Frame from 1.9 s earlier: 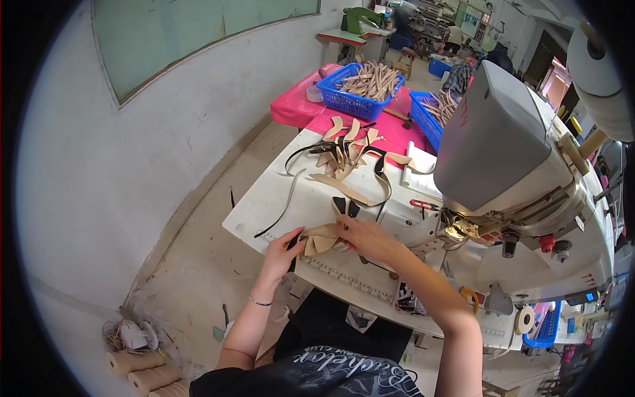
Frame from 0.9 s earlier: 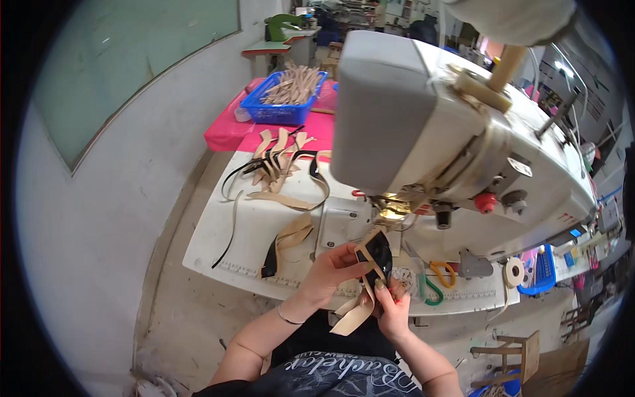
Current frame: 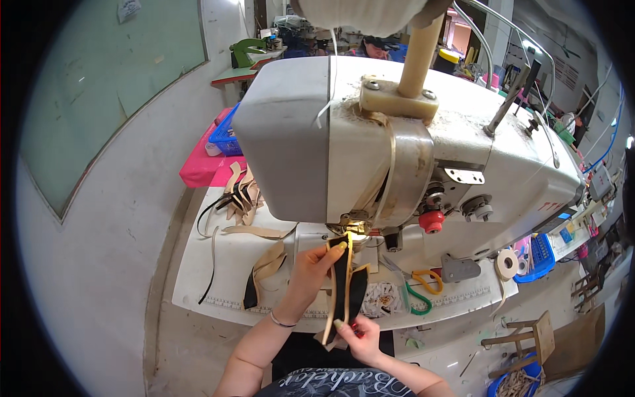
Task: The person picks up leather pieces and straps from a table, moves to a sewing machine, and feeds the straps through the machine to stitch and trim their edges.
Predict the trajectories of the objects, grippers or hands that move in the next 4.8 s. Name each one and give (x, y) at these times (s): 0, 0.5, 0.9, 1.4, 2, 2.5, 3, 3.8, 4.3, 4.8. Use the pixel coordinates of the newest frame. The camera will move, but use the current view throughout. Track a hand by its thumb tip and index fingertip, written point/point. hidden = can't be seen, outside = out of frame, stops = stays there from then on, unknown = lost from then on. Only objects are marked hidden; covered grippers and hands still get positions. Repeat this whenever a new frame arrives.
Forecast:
black and tan leather piece: (339, 283) (332, 283) (336, 277) (334, 257) (334, 257) (334, 257) (334, 257) (343, 264) (339, 249) (334, 235)
red thread snips: (362, 325) (352, 333) (355, 333) (389, 280) hidden hidden (400, 263) (374, 288) (366, 275) (388, 293)
left hand: (337, 250)/(344, 259) (330, 246)/(339, 252) (338, 254)/(344, 257) (319, 195)/(324, 205) (319, 171)/(322, 178) (309, 163)/(312, 162) (252, 207)/(251, 217) (341, 264)/(341, 265) (331, 261)/(333, 263) (327, 232)/(327, 238)
right hand: (336, 324)/(338, 327) (330, 328)/(331, 328) (336, 325)/(336, 323) (379, 281)/(393, 262) (371, 203)/(376, 212) (389, 203)/(389, 210) (384, 259)/(377, 264) (351, 281)/(346, 290) (347, 269)/(340, 275) (375, 291)/(379, 287)

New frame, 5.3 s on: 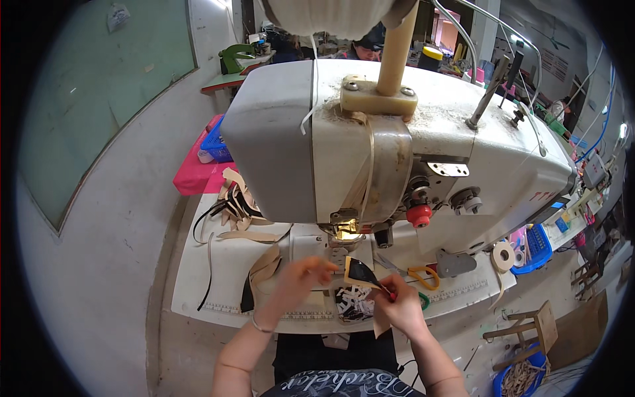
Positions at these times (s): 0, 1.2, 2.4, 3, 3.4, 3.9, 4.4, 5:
black and tan leather piece: (369, 281) (330, 274) (335, 247) (327, 231) hidden hidden hidden hidden
black and tan leather piece: (257, 273) (257, 273) (257, 273) (261, 271) (263, 270) (268, 271) (317, 287) (340, 284)
red thread snips: (388, 293) (356, 291) (363, 272) (360, 271) (360, 282) (338, 292) (349, 281) (393, 319)
left hand: (326, 259)/(331, 266) (327, 246)/(335, 255) (325, 263)/(327, 262) (321, 227)/(322, 232) (272, 269)/(260, 260) (277, 266)/(272, 261) (309, 286)/(312, 282) (322, 258)/(325, 262)
right hand: (372, 296)/(378, 287) (333, 286)/(327, 290) (343, 268)/(336, 271) (339, 266)/(331, 275) (342, 278)/(335, 286) (321, 291)/(317, 293) (329, 283)/(328, 278) (371, 321)/(366, 308)

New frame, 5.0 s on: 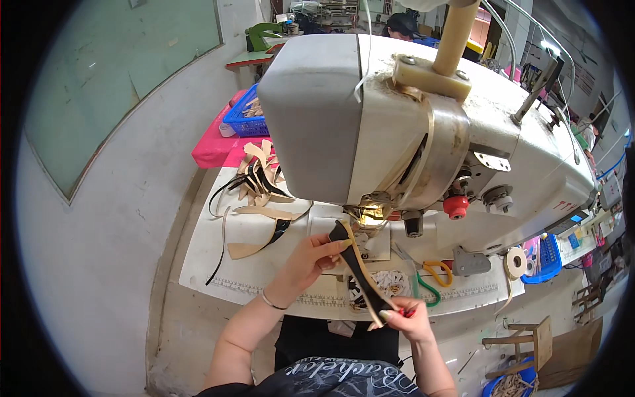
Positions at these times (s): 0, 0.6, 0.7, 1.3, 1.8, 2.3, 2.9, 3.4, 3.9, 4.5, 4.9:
black and tan leather piece: (358, 271) (346, 273) (344, 274) (343, 272) (340, 269) (358, 257) (358, 234) (353, 221) hidden hidden hidden
black and tan leather piece: (261, 244) (261, 244) (261, 244) (261, 244) (261, 244) (261, 244) (261, 244) (261, 244) (261, 241) (355, 257) (349, 264)
red thread snips: (405, 312) (363, 325) (362, 326) (358, 326) (354, 324) (379, 301) (378, 267) (376, 247) (381, 273) (367, 291) (369, 296)
left hand: (341, 242)/(344, 245) (350, 235)/(352, 246) (349, 235)/(350, 246) (347, 236)/(352, 241) (347, 230)/(350, 236) (356, 241)/(355, 251) (348, 242)/(349, 248) (342, 218)/(343, 221) (283, 225)/(271, 220) (353, 248)/(354, 257) (348, 239)/(352, 247)
right hand: (383, 312)/(379, 297) (343, 324)/(343, 320) (341, 324)/(343, 321) (337, 326)/(336, 322) (334, 321)/(334, 320) (359, 294)/(356, 296) (360, 257)/(353, 258) (357, 239)/(348, 242) (360, 264)/(352, 274) (345, 286)/(342, 286) (347, 286)/(345, 292)

